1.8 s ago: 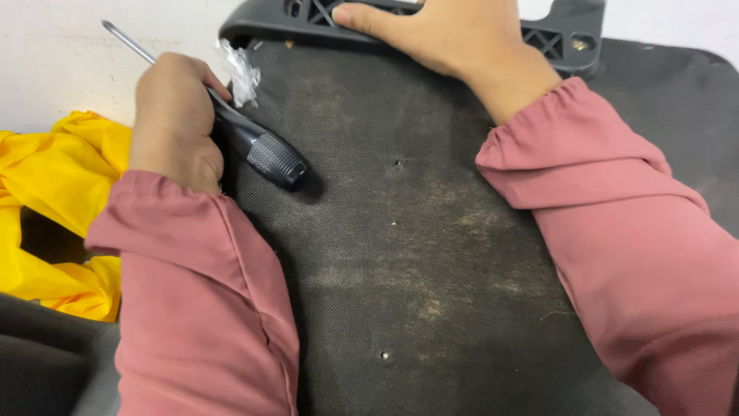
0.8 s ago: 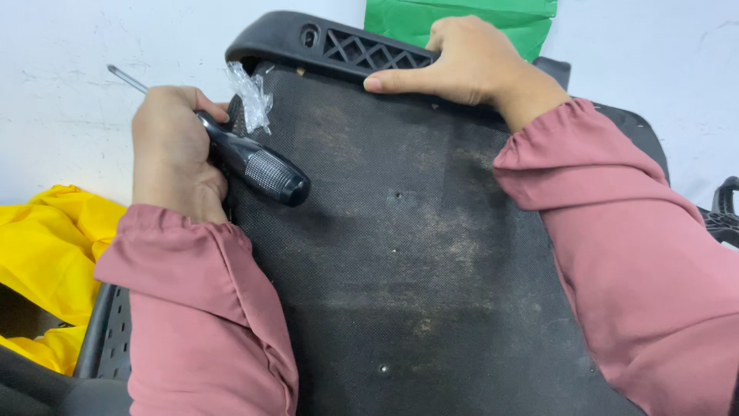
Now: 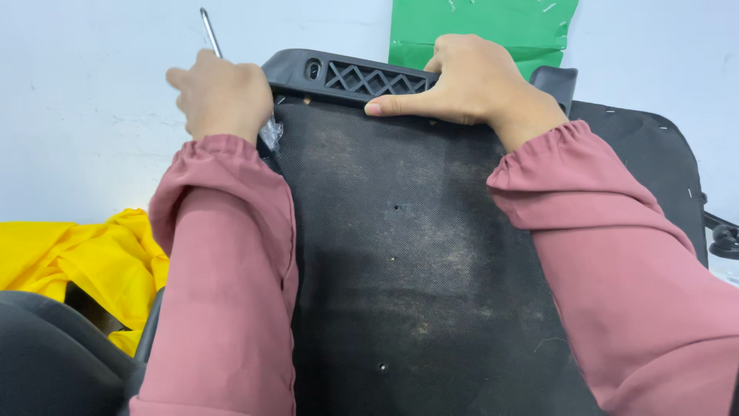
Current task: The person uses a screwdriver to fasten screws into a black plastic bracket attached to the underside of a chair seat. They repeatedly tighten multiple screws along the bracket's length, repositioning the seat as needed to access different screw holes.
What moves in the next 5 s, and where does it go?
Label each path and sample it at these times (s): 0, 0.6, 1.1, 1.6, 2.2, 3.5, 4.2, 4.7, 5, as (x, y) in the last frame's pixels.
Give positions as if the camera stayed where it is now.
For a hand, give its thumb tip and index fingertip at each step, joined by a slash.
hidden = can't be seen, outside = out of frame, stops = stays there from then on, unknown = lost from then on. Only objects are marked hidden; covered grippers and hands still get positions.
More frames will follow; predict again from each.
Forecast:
black-handled screwdriver: (260, 144) (246, 82) outside (248, 14) (243, 37) (300, 186) (220, 201) (231, 212) (226, 210)
black chair seat: (456, 272) (489, 275) (491, 274) (482, 280) (443, 279) (401, 296) (410, 303) (400, 304) (400, 304)
black plastic lattice bracket: (421, 86) (434, 76) (430, 70) (424, 77) (404, 91) (379, 210) (376, 220) (366, 219) (366, 219)
small metal screw: hidden hidden hidden hidden hidden hidden hidden (366, 197) (314, 201)
left hand: (232, 82)/(220, 76) (272, 57)/(301, 51) (281, 42)/(316, 40) (239, 54)/(286, 40) (236, 74)/(279, 60) (291, 204)/(310, 200) (234, 198)/(239, 187) (227, 201)/(232, 193) (226, 198)/(233, 191)
right hand: (379, 120)/(445, 77) (395, 106)/(458, 68) (391, 106)/(456, 61) (380, 117)/(445, 57) (367, 126)/(427, 69) (355, 226)/(402, 228) (378, 213)/(391, 221) (360, 189)/(361, 170) (299, 200)/(316, 199)

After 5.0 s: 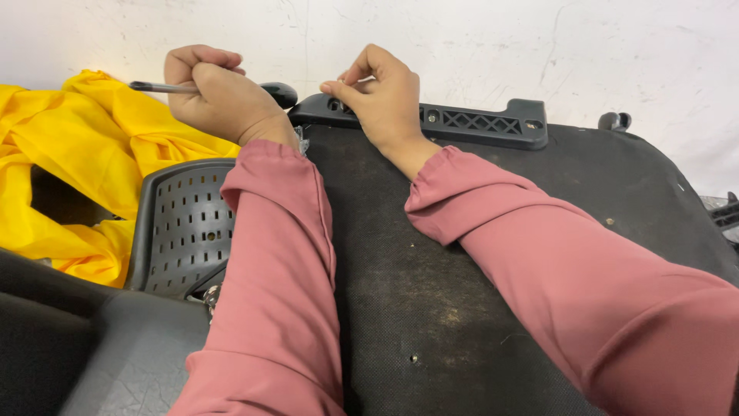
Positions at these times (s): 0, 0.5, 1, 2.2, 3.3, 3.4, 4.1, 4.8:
black-handled screwdriver: (214, 91) (189, 107) (191, 112) (226, 109) (392, 20) (389, 26) (374, 11) (344, 14)
black plastic lattice bracket: (425, 119) (425, 119) (425, 119) (425, 119) (404, 127) (408, 124) stops
small metal screw: (343, 83) (338, 102) (331, 108) (336, 113) (316, 114) (316, 114) (322, 111) (316, 108)
left hand: (211, 70)/(220, 60) (164, 81)/(183, 82) (157, 84)/(175, 84) (185, 87)/(194, 82) (280, 87)/(288, 88) (285, 102)/(301, 99) (323, 116)/(312, 114) (321, 114)/(311, 115)
right hand: (324, 81)/(349, 81) (324, 93)/(335, 92) (327, 98)/(336, 102) (338, 111)/(340, 109) outside outside outside outside

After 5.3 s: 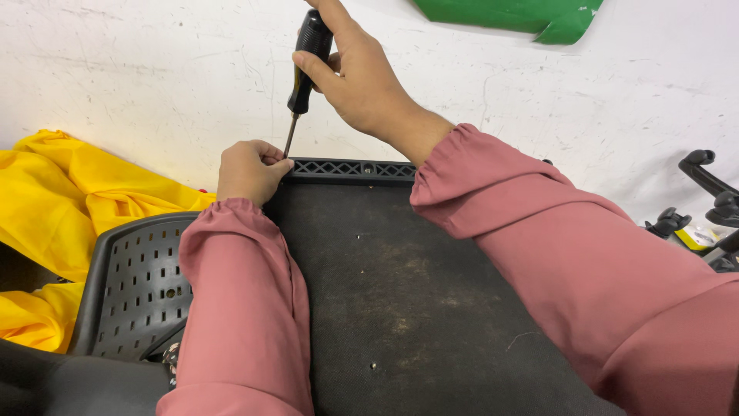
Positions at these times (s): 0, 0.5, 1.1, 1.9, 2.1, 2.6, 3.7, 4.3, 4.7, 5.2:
black-handled screwdriver: (301, 88) (289, 94) (298, 101) (291, 92) (292, 89) (289, 93) (625, 297) outside outside outside
black chair seat: (430, 297) (430, 297) (430, 297) (430, 297) (430, 297) (430, 297) (461, 304) (453, 313) (459, 324) (457, 325)
black plastic lattice bracket: (367, 170) (365, 172) (369, 173) (367, 175) (365, 176) (367, 175) (340, 159) (336, 156) (331, 157) (317, 171)
small metal screw: (285, 161) (285, 161) (289, 162) (284, 162) (282, 162) (284, 161) (271, 191) stops
left hand: (289, 164)/(280, 163) (288, 165)/(280, 162) (294, 165)/(287, 161) (288, 171)/(286, 162) (287, 172)/(285, 162) (294, 168)/(284, 161) (291, 175)/(253, 170) (288, 174)/(239, 179) (283, 179)/(228, 190) (270, 197)/(212, 209)
right hand: (298, 59)/outside (278, 77)/outside (290, 76)/(278, 11) (287, 32)/(270, 5) (285, 33)/(273, 3) (289, 39)/(270, 9) (567, 206)/(571, 225) (597, 316)/(675, 374) (597, 349)/(687, 382) (587, 319)/(679, 294)

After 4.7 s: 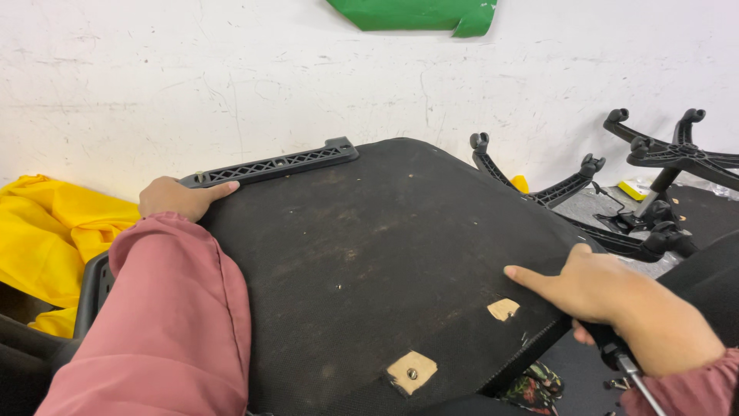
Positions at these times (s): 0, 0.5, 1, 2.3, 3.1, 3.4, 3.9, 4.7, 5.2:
black-handled screwdriver: (618, 356) (585, 329) (575, 294) hidden (453, 248) (476, 248) (379, 212) (281, 168) (353, 170)
black chair seat: (381, 266) (381, 264) (388, 258) (412, 270) (399, 274) (415, 280) (406, 289) (425, 295) (440, 286)
black plastic lattice bracket: (277, 163) (266, 177) (254, 186) (235, 251) (240, 242) (256, 241) (246, 249) (264, 246) (292, 225)
small metal screw: (200, 177) (200, 177) (200, 177) (200, 177) (200, 177) (200, 177) (200, 177) (225, 295) (255, 263)
left hand: (235, 187)/(186, 207) (226, 206)/(173, 225) (221, 222)/(154, 241) (254, 342)/(161, 373) (163, 240)/(220, 277) (187, 283)/(231, 323) (172, 277)/(205, 300) (232, 298)/(225, 281) (279, 268)/(241, 242)
right hand: (508, 275)/(582, 287) (500, 254)/(571, 223) (509, 226)/(561, 214) (494, 198)/(487, 179) (378, 251)/(376, 240) (403, 243)/(400, 228) (367, 217)/(370, 187) (262, 152)/(271, 86) (357, 134)/(392, 85)

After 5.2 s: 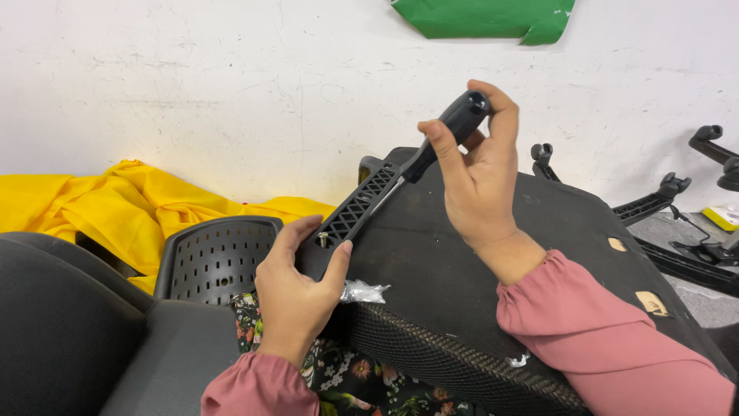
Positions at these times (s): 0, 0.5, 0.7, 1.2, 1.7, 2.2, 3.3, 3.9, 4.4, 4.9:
black-handled screwdriver: (421, 159) (408, 147) (391, 149) (381, 124) (369, 129) (370, 125) (367, 127) (372, 129) (375, 129) (370, 138)
black plastic lattice bracket: (358, 208) (364, 207) (359, 204) (368, 196) stops
small metal screw: (323, 238) (325, 227) (325, 224) (328, 224) stops
left hand: (344, 244)/(313, 218) (331, 227)/(318, 218) (326, 226)/(319, 222) (335, 226)/(321, 221) stops
right hand: (430, 126)/(466, 84) (396, 139)/(438, 78) (372, 156)/(403, 86) (384, 83)/(412, 18) (356, 92)/(373, 17) (359, 86)/(377, 16) (357, 88)/(371, 18) (362, 85)/(377, 22) (366, 95)/(381, 32) (364, 111)/(375, 41)

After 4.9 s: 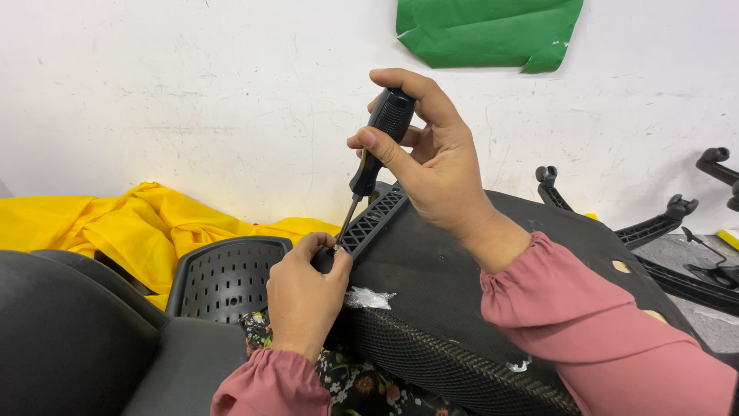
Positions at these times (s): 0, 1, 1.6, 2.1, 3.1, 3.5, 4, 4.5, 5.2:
black-handled screwdriver: (371, 166) (379, 158) (358, 156) (351, 153) (358, 152) stops
right hand: (365, 142)/(373, 80) (370, 126)/(387, 69) (364, 112)/(353, 54) (343, 117)/(341, 49) (356, 112)/(356, 49) (354, 115)/(353, 49) (353, 111)/(345, 50) (355, 106)/(345, 68) (368, 87)/(346, 60)

